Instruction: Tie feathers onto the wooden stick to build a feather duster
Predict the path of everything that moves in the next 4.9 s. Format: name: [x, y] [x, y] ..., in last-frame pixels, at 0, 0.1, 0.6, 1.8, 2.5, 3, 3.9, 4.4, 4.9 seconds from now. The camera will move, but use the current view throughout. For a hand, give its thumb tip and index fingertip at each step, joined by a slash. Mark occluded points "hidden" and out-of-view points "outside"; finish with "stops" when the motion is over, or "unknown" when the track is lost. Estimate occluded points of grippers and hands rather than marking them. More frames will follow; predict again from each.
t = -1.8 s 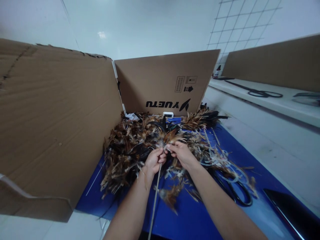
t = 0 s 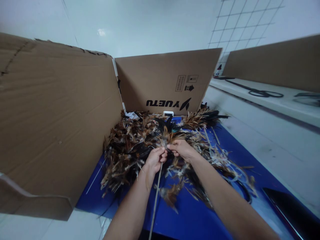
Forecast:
left hand: [167, 148]/[166, 150] [168, 148]/[167, 151] [171, 147]/[170, 154] [167, 147]/[173, 152] [167, 147]/[166, 150] [167, 148]/[167, 151] [172, 152]/[169, 154] stops
right hand: [165, 147]/[172, 147] [165, 147]/[172, 147] [163, 142]/[170, 144] [165, 144]/[170, 149] [179, 151]/[180, 153] [188, 168]/[186, 170] [173, 149]/[169, 151] [171, 147]/[166, 149] [169, 146]/[167, 146]

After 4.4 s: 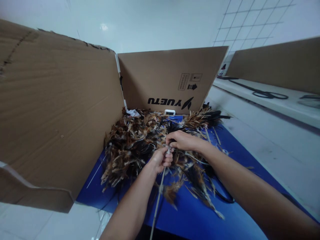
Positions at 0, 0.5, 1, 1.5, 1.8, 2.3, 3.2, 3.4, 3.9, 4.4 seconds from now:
black feather tuft: [194, 176] [194, 176] [194, 176] [194, 176] [194, 176] [194, 176] [194, 176] [194, 176] [204, 181] [212, 172]
left hand: [170, 146]/[172, 151] [171, 145]/[172, 151] [171, 145]/[170, 151] [177, 147]/[174, 154] [178, 148]/[176, 154] [172, 147]/[179, 153] [175, 149]/[174, 153] stops
right hand: [172, 145]/[167, 146] [170, 144]/[168, 143] [187, 129]/[185, 129] unknown

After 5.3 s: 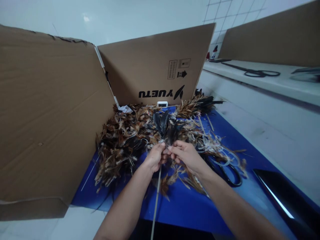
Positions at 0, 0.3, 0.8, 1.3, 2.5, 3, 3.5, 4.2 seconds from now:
wooden stick with tied feathers: [161, 159] [161, 160] [163, 158] [163, 158] [167, 162] [167, 165] stops
brown feather tuft: [191, 171] [191, 171] [191, 171] [191, 171] [191, 171] [195, 176] [207, 151] [178, 137]
left hand: [168, 142]/[166, 149] [167, 141]/[166, 149] [168, 141]/[168, 150] [170, 144]/[168, 152] [175, 145]/[174, 153] [175, 147]/[174, 154] [174, 150]/[174, 156] [173, 152]/[176, 155]
right hand: [168, 147]/[172, 151] [166, 147]/[170, 151] [168, 148]/[170, 151] [170, 151]/[169, 154] [208, 147]/[205, 144] [207, 191]/[212, 197] [198, 160]/[195, 156] [173, 144]/[173, 144]

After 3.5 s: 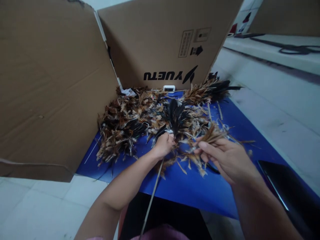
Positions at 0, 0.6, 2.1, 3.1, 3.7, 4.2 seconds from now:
wooden stick with tied feathers: [166, 150] [167, 149] [166, 148] [172, 148] [171, 149] [164, 145]
brown feather tuft: [210, 136] [178, 121] [175, 121] [183, 122] [183, 123] [171, 118]
left hand: [175, 134]/[174, 139] [173, 136]/[175, 139] [176, 133]/[173, 140] [182, 135]/[181, 141] [182, 135]/[176, 141] [173, 130]/[172, 135]
right hand: [198, 143]/[196, 140] [174, 128]/[174, 128] [183, 124]/[184, 128] [176, 125]/[175, 132] [176, 125]/[179, 135] [165, 168]/[162, 164]

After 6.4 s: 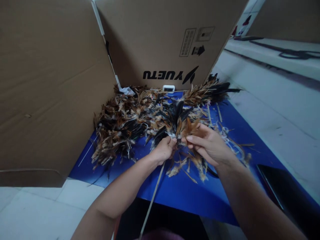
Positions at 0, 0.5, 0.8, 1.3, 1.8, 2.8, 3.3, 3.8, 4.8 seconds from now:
wooden stick with tied feathers: [167, 153] [167, 153] [168, 153] [168, 153] [168, 152] [162, 148] [168, 150] [168, 152] [169, 154]
fluffy brown feather tuft: [190, 130] [181, 127] [181, 127] [179, 126] [178, 126] [172, 121] [181, 125] hidden hidden
long brown feather tuft: [198, 165] [198, 165] [198, 165] [198, 165] [198, 165] [197, 165] [224, 147] [191, 130] [179, 130]
right hand: [187, 136]/[189, 129] [178, 132]/[182, 130] [178, 133]/[181, 131] [178, 133]/[177, 127] [178, 133]/[176, 127] [201, 169]/[207, 176] [209, 152]/[212, 154] [182, 133]/[184, 139] [176, 135]/[178, 136]

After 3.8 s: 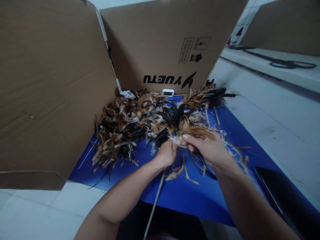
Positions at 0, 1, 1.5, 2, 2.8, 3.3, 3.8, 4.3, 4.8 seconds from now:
wooden stick with tied feathers: [170, 155] [170, 156] [171, 156] [171, 153] [173, 152] [170, 153] [171, 148] [181, 134] [181, 137]
long brown feather tuft: [193, 132] [181, 133] [182, 133] [186, 128] [193, 123] [191, 126] hidden hidden hidden
left hand: [180, 141]/[179, 147] [185, 144]/[178, 152] [181, 142]/[181, 149] [182, 138]/[177, 145] [182, 137]/[176, 144] [182, 137]/[174, 143] [181, 135]/[180, 141] [186, 130]/[181, 129] [184, 135]/[182, 136]
right hand: [183, 135]/[185, 141] [177, 137]/[178, 139] [178, 137]/[178, 138] [196, 134]/[197, 134] [188, 143]/[187, 149] [195, 147]/[188, 152] [195, 142]/[185, 140] [200, 130]/[191, 130] [192, 134]/[187, 134]

